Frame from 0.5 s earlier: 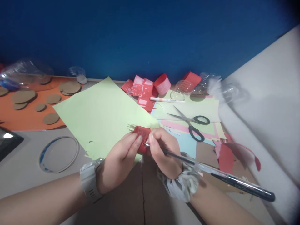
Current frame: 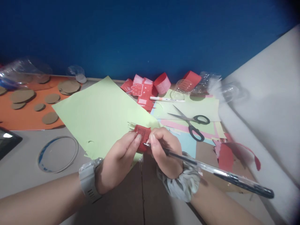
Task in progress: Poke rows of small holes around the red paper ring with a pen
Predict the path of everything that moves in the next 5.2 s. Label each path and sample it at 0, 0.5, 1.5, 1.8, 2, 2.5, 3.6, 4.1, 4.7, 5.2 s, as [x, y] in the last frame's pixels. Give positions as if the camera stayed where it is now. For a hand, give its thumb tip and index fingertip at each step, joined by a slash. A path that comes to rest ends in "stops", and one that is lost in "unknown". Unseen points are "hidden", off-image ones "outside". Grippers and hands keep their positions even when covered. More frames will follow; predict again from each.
black and clear pen: [207, 167] [205, 167] [206, 162] [208, 167] [206, 165] [209, 173] [209, 180] [211, 184] [211, 183] [211, 180]
left hand: [140, 136]/[142, 148] [140, 135]/[146, 145] [141, 136]/[144, 148] [140, 136]/[142, 147] [141, 137]/[142, 148] [141, 136]/[140, 150] [140, 135]/[148, 146] [142, 137]/[146, 153] [142, 137]/[137, 152] [143, 138]/[138, 153]
right hand: [149, 137]/[155, 148] [151, 134]/[154, 145] [149, 134]/[153, 145] [148, 135]/[154, 147] [150, 133]/[154, 144] [147, 137]/[155, 150] [164, 139]/[160, 147] [160, 143]/[158, 150] [158, 143]/[157, 151] [155, 139]/[155, 148]

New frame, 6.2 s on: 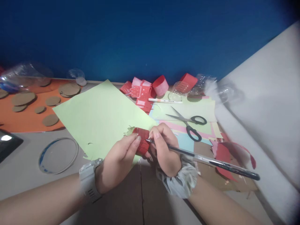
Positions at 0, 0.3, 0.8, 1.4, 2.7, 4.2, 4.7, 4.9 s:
black and clear pen: [202, 158] [202, 158] [201, 157] [203, 160] [203, 161] [204, 166] [206, 167] [204, 164]
right hand: [153, 130]/[152, 140] [152, 131]/[151, 141] [153, 131]/[152, 141] [151, 133]/[151, 143] [151, 134]/[150, 143] [150, 135]/[150, 146] [148, 138]/[151, 148] [149, 136]/[150, 146]

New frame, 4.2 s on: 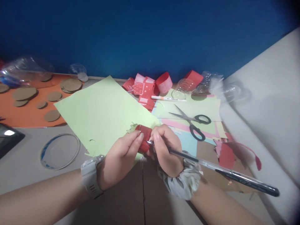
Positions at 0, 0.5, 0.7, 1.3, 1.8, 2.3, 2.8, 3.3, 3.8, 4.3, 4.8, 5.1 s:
black and clear pen: [210, 166] [212, 167] [210, 164] [213, 174] [212, 176] [213, 175] [208, 157] [206, 151] [207, 155] [209, 158] [211, 162] [210, 161]
left hand: [144, 133]/[145, 148] [143, 134]/[143, 147] [144, 133]/[144, 148] [140, 133]/[146, 140] [142, 133]/[143, 145] [144, 136]/[147, 151] [145, 135]/[153, 149] [145, 135]/[150, 149] stops
right hand: [153, 133]/[153, 144] [151, 136]/[153, 147] [152, 134]/[153, 144] [160, 136]/[159, 146] [157, 137]/[158, 147] [159, 136]/[157, 146] [158, 128]/[155, 139] [157, 127]/[155, 138] [157, 128]/[156, 139] [156, 130]/[155, 141] [153, 133]/[154, 143] [156, 131]/[154, 141]

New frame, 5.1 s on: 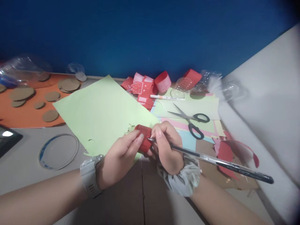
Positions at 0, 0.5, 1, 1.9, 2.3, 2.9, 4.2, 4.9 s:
black and clear pen: [209, 159] [210, 159] [207, 174] [207, 152] [207, 152] [207, 149] [213, 157] [209, 165]
left hand: [144, 135]/[148, 149] [144, 135]/[148, 150] [143, 133]/[145, 149] [143, 137]/[149, 146] [142, 137]/[149, 145] [143, 137]/[147, 145] [142, 137]/[146, 144] [141, 135]/[147, 140]
right hand: [155, 130]/[153, 140] [153, 131]/[153, 141] [156, 139]/[157, 140] [154, 124]/[156, 136] [153, 124]/[156, 136] [151, 127]/[156, 138] [151, 129]/[156, 141] [155, 129]/[155, 138]

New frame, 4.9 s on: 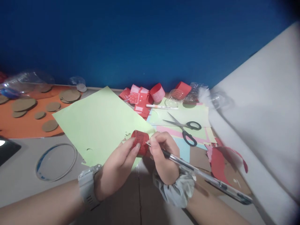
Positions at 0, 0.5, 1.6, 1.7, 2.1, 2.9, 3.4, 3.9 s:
black and clear pen: [198, 171] [199, 162] [201, 161] [202, 160] [200, 159] [202, 167] [201, 170] [202, 166]
left hand: [138, 144]/[144, 148] [138, 145]/[144, 149] [138, 145]/[143, 148] [139, 145]/[143, 146] [139, 145]/[143, 150] [139, 144]/[142, 155] stops

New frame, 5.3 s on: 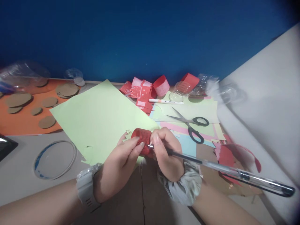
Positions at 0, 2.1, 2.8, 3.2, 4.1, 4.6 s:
black and clear pen: [216, 167] [213, 187] [217, 182] [215, 164] [218, 166] [220, 166]
left hand: [140, 144]/[146, 155] [141, 145]/[145, 148] [143, 144]/[149, 147] [142, 143]/[150, 150] [141, 143]/[153, 144] [142, 144]/[153, 146]
right hand: [152, 136]/[156, 148] [160, 145]/[161, 153] [159, 140]/[158, 151] [156, 133]/[154, 145] [154, 133]/[155, 146] [153, 134]/[156, 147]

